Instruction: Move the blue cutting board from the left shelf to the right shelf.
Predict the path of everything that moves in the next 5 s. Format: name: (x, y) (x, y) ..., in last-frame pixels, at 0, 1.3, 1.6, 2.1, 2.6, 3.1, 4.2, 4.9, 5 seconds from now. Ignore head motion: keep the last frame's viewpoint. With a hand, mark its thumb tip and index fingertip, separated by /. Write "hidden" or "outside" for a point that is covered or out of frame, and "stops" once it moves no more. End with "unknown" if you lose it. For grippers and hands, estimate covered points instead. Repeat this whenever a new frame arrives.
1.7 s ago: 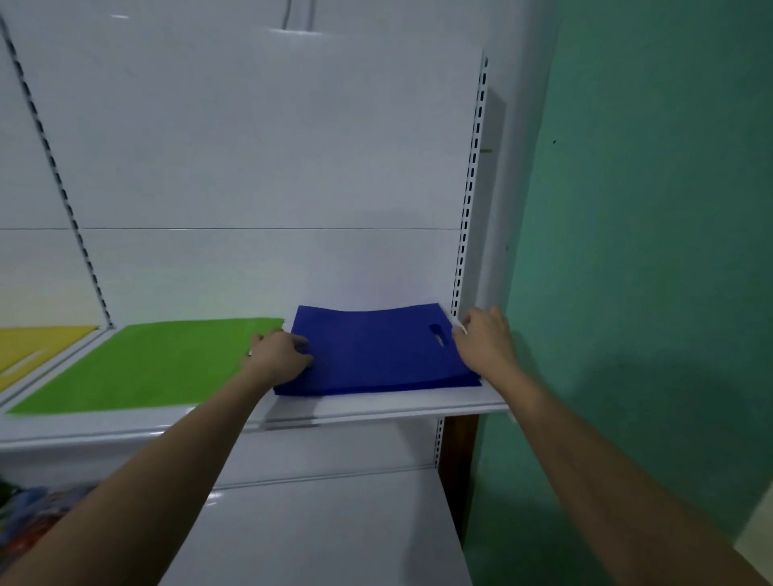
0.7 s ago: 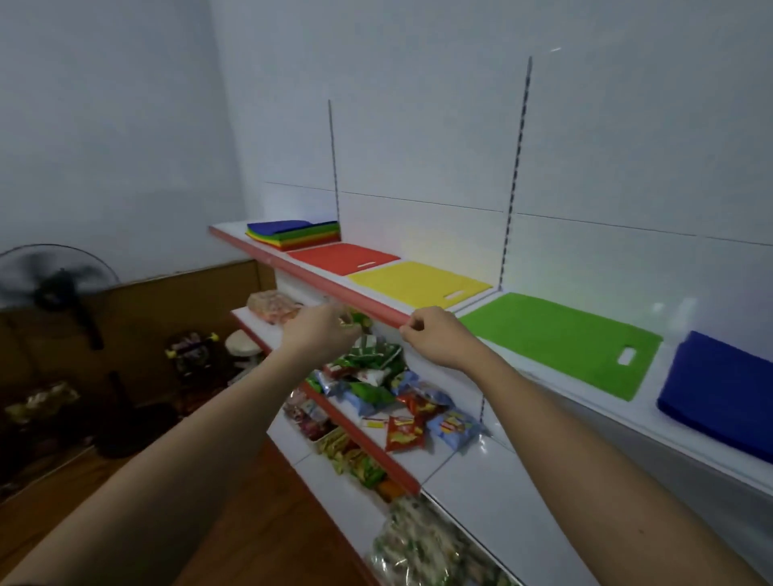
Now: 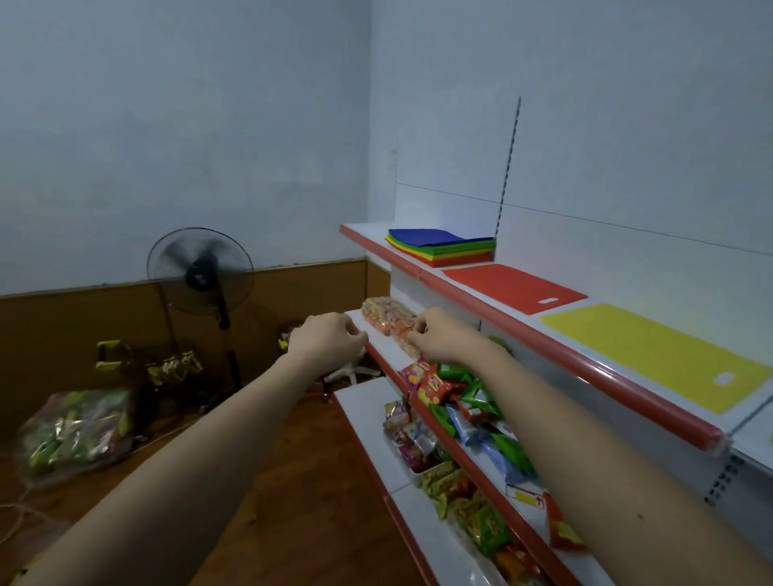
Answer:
blue cutting board: (432, 237) (432, 237) (432, 237) (432, 237) (437, 243) (443, 240) (453, 258) (464, 373) (475, 403)
left hand: (369, 329)/(357, 337) (327, 244)/(326, 247) (352, 228)/(354, 231) (391, 224)/(394, 223) (407, 234)/(410, 229) (409, 237)/(409, 236) (420, 241)/(436, 234) (432, 323)/(467, 316) (443, 341)/(480, 333)
right hand: (407, 334)/(419, 348) (347, 252)/(348, 258) (372, 233)/(373, 239) (444, 233)/(451, 232) (451, 244)/(454, 248) (452, 245)/(450, 249) (420, 258)/(434, 253) (354, 382)/(386, 384) (354, 414)/(388, 420)

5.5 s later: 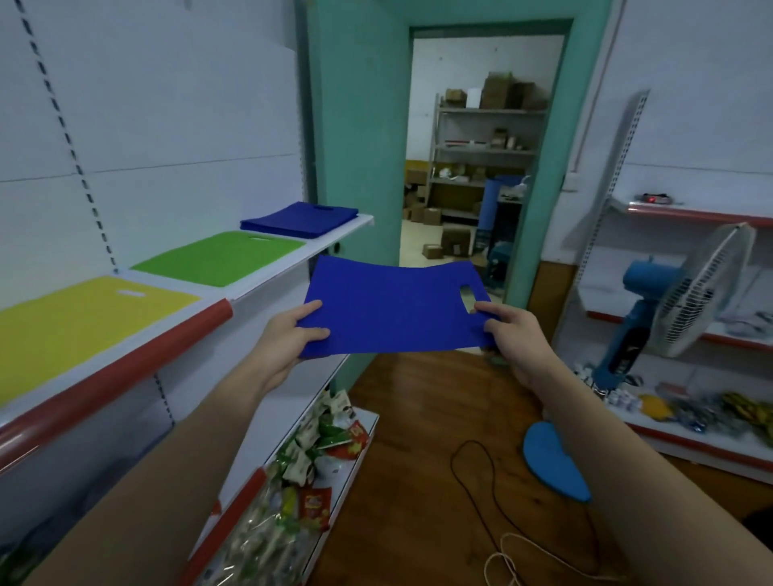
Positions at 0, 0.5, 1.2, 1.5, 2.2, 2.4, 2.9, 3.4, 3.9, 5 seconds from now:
blue cutting board: (395, 308) (429, 266) (412, 217) (373, 208) (312, 219) (307, 222) stops
left hand: (328, 331)/(319, 302) (380, 279)/(370, 261) (379, 229)/(370, 217) (347, 218)/(335, 206) (305, 229)/(305, 223) (303, 228)/(282, 229) (313, 221)/(303, 225) (330, 268)/(334, 281) (359, 377)/(358, 406) unknown
right hand: (488, 323)/(475, 305) (495, 280)/(487, 269) (462, 224)/(454, 217) (417, 209)/(410, 203) (344, 206)/(339, 203) (342, 206)/(338, 206) (330, 210)/(332, 217) (335, 256)/(342, 254) (338, 332)/(332, 342) unknown

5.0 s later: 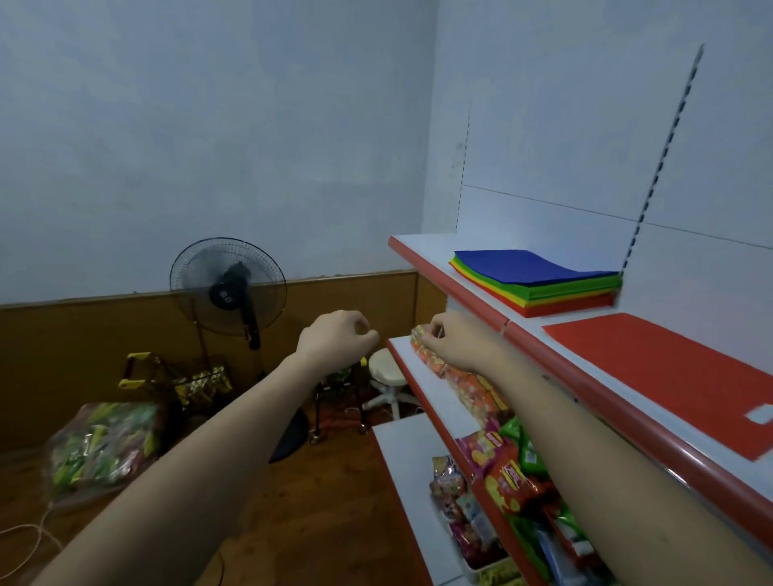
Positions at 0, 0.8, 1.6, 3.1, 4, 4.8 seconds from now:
blue cutting board: (525, 267) (525, 267) (515, 266) (522, 265) (628, 575) hidden
left hand: (380, 329)/(370, 326) (400, 254)/(402, 258) (476, 258)/(480, 253) (495, 258)/(517, 247) (588, 454)/(665, 445) unknown
right hand: (420, 334)/(428, 345) (432, 270)/(435, 286) (551, 283)/(562, 287) (532, 290)/(540, 271) outside unknown

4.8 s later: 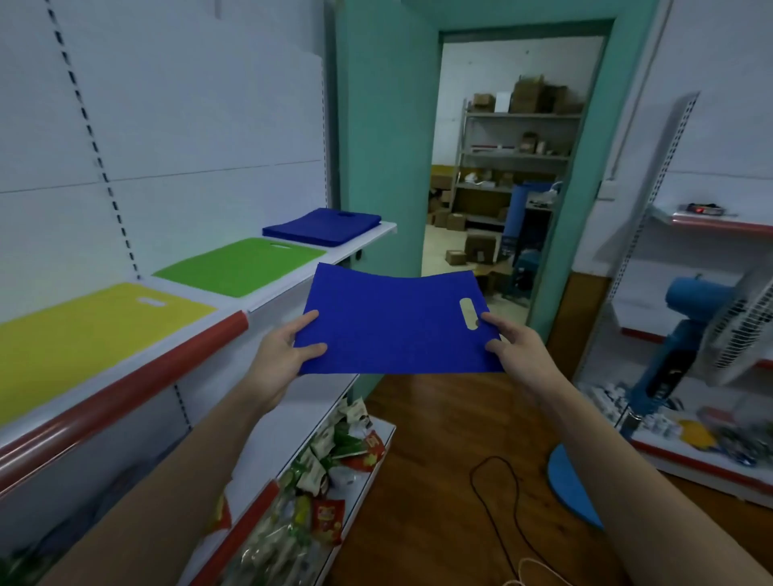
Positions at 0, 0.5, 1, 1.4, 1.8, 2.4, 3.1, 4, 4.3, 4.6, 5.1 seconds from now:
blue cutting board: (396, 324) (443, 267) (409, 234) (359, 213) (338, 220) (321, 227) stops
left hand: (324, 345)/(313, 311) (391, 285)/(381, 263) (371, 252)/(356, 238) (330, 229)/(315, 219) (322, 234)/(309, 234) (321, 228)/(303, 225) (350, 300)/(357, 326) outside unknown
right hand: (486, 339)/(481, 310) (505, 275)/(500, 258) (456, 236)/(449, 224) (399, 209)/(390, 200) (369, 210)/(359, 208) (346, 200)/(341, 204) (348, 277)/(356, 274) outside unknown

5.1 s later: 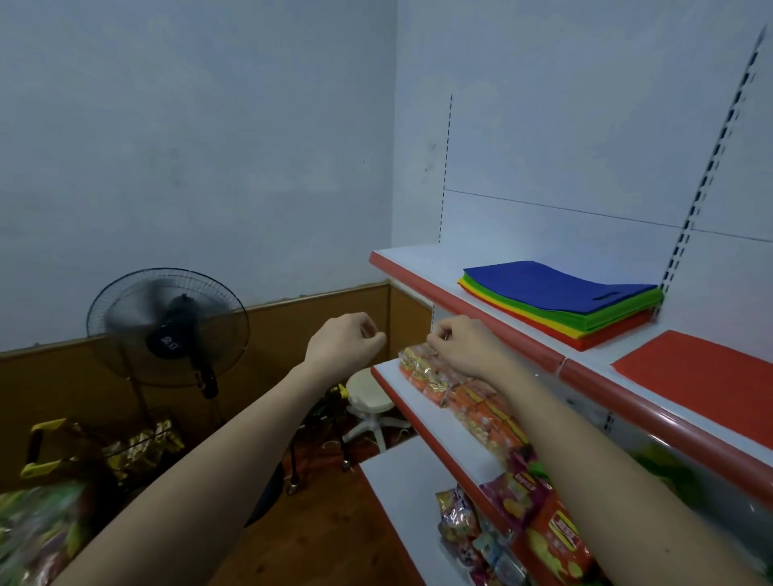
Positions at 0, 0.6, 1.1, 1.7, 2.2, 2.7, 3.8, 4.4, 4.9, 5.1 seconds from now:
blue cutting board: (553, 286) (553, 286) (547, 288) (547, 283) (539, 253) (586, 290) hidden hidden hidden hidden
left hand: (385, 328)/(377, 330) (458, 265)/(458, 268) (486, 274)/(488, 268) (496, 279)/(487, 277) (486, 249)/(484, 242) (525, 276)/(546, 264) unknown
right hand: (429, 335)/(437, 351) (539, 261)/(540, 266) (591, 302)/(611, 309) (609, 311)/(606, 316) (598, 259)/(603, 259) (654, 336)/(666, 318) unknown

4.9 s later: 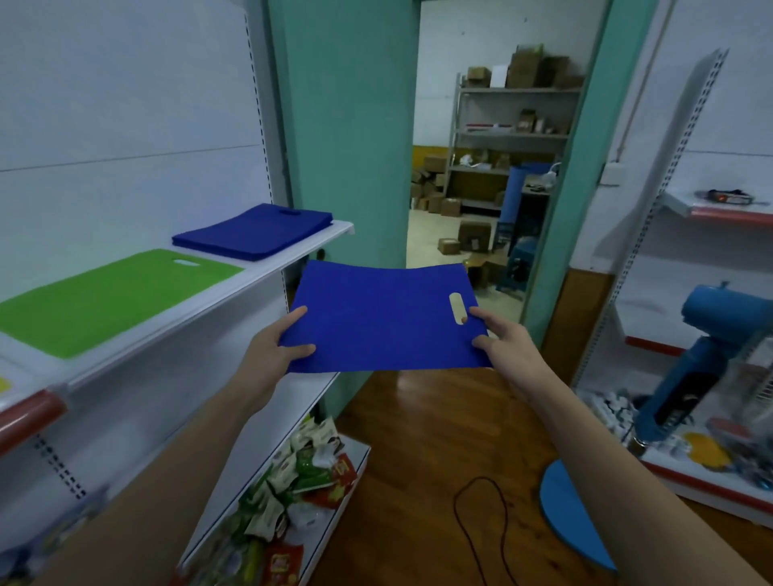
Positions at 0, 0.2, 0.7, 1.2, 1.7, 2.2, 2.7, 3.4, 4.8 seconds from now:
blue cutting board: (385, 318) (392, 282) (324, 222) (272, 217) (277, 219) (292, 212) (292, 212) hidden hidden
left hand: (313, 348)/(303, 307) (325, 312)/(313, 278) (276, 248)/(263, 228) (238, 241)/(212, 231) (239, 246)/(223, 243) (207, 246)/(192, 250) (108, 350)/(113, 384) unknown
right hand: (473, 336)/(468, 307) (470, 296)/(463, 272) (387, 222)/(378, 207) (324, 209)/(311, 201) (311, 212)/(304, 209) (252, 219)/(247, 228) (150, 315)/(170, 317) unknown

